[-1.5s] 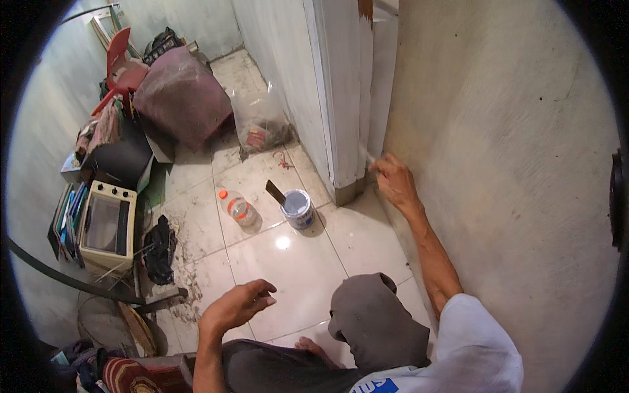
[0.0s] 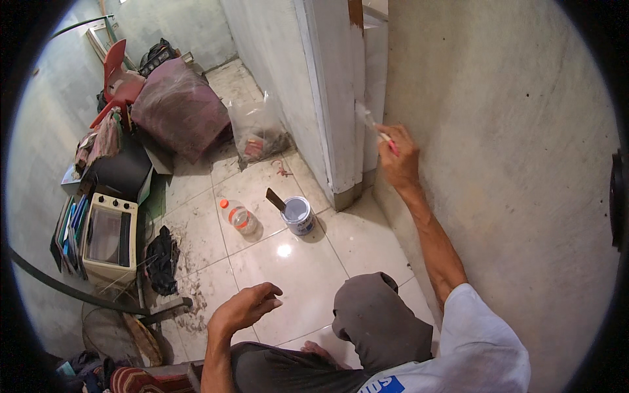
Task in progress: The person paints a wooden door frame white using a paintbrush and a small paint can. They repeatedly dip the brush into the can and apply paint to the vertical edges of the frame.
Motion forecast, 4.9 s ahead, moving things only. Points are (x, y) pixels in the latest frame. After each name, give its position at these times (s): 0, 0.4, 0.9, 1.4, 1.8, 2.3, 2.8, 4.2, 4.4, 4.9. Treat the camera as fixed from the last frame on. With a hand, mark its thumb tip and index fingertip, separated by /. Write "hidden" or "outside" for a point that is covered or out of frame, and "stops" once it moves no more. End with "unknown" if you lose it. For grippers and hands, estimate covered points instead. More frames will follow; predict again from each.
paintbrush with red-tipped handle: (377, 129) (377, 120) (388, 39) (386, 28) (382, 74) outside outside (380, 64) (387, 72) (390, 3)
right hand: (383, 140)/(378, 124) (382, 139)/(379, 123) (393, 64)/(389, 47) (399, 35)/(398, 39) (387, 76)/(385, 68) outside outside (387, 67)/(383, 60) (392, 64)/(387, 60) (386, 14)/outside

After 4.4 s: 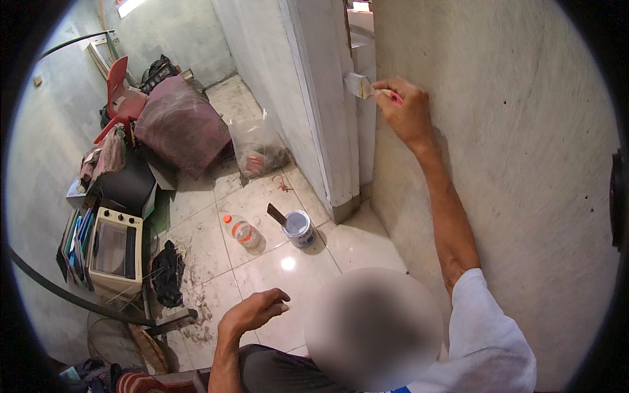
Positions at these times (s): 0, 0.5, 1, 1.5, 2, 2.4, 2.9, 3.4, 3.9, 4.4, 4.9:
paintbrush with red-tipped handle: (374, 90) (372, 25) (357, 41) (356, 42) (363, 29) (368, 102) (370, 61) (373, 23) (320, 204) (297, 219) (302, 214)
right hand: (377, 83)/(374, 78) (369, 35)/(366, 21) (359, 52)/(358, 37) (363, 44)/(360, 30) (375, 38)/(372, 35) (380, 96)/(373, 91) (375, 66)/(370, 58) (376, 41)/(370, 32) (324, 202)/(328, 197) (297, 216)/(302, 213) (303, 205)/(307, 205)

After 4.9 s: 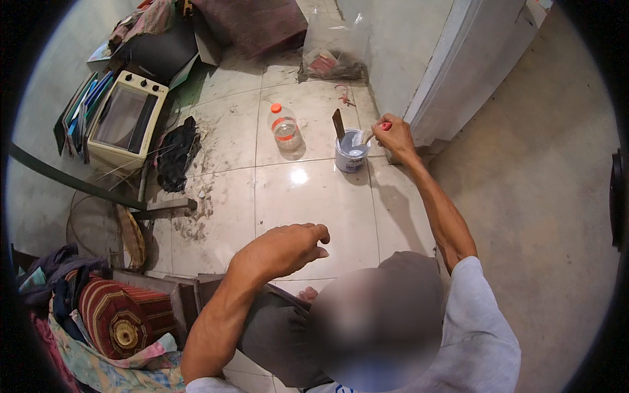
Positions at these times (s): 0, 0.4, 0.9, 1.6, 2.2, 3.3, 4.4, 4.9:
paintbrush with red-tipped handle: (368, 137) (368, 145) (376, 159) (437, 123) hidden hidden hidden hidden
left hand: (326, 254)/(321, 243) (326, 250)/(321, 239) (329, 251)/(327, 239) (327, 243)/(324, 233) stops
right hand: (374, 128)/(377, 130) (375, 133)/(381, 138) (396, 164)/(389, 163) (456, 123)/(444, 117) unknown

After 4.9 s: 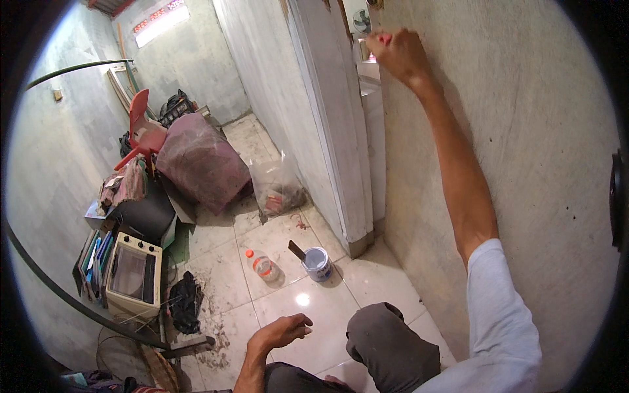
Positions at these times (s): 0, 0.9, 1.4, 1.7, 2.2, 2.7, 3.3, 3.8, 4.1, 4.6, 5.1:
paintbrush with red-tipped handle: (370, 41) (357, 23) (360, 34) (365, 74) (363, 47) (364, 86) (369, 130) (374, 122) (375, 134) (375, 103) (376, 42)
right hand: (370, 41)/(381, 48) (362, 18)/(360, 17) (361, 33)/(358, 29) (370, 71)/(367, 66) (359, 51)/(357, 40) (367, 90)/(365, 78) (376, 137)/(374, 125) (375, 128)/(374, 115) (376, 125)/(379, 125) (374, 108)/(375, 103) (367, 53)/(368, 42)

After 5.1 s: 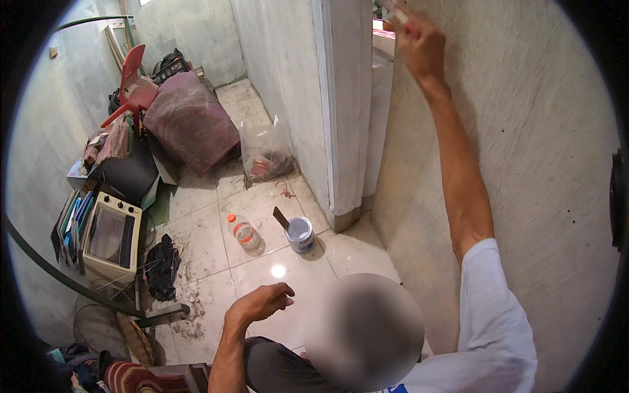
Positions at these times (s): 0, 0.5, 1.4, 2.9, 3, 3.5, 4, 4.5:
paintbrush with red-tipped handle: (401, 17) (394, 7) outside (380, 127) (379, 123) (335, 226) (309, 212) (302, 218)
left hand: (292, 302)/(290, 297) (295, 300)/(293, 295) (295, 300)/(293, 294) (294, 302)/(293, 297) (294, 303)/(293, 297) (281, 294)/(277, 280) (302, 261)/(283, 243) (303, 262)/(289, 238)
right hand: (390, 24)/(392, 15) (388, 11)/(388, 4) outside (386, 135)/(383, 127) (389, 131)/(385, 126) (347, 225)/(341, 223) (312, 214)/(309, 208) (313, 213)/(306, 213)

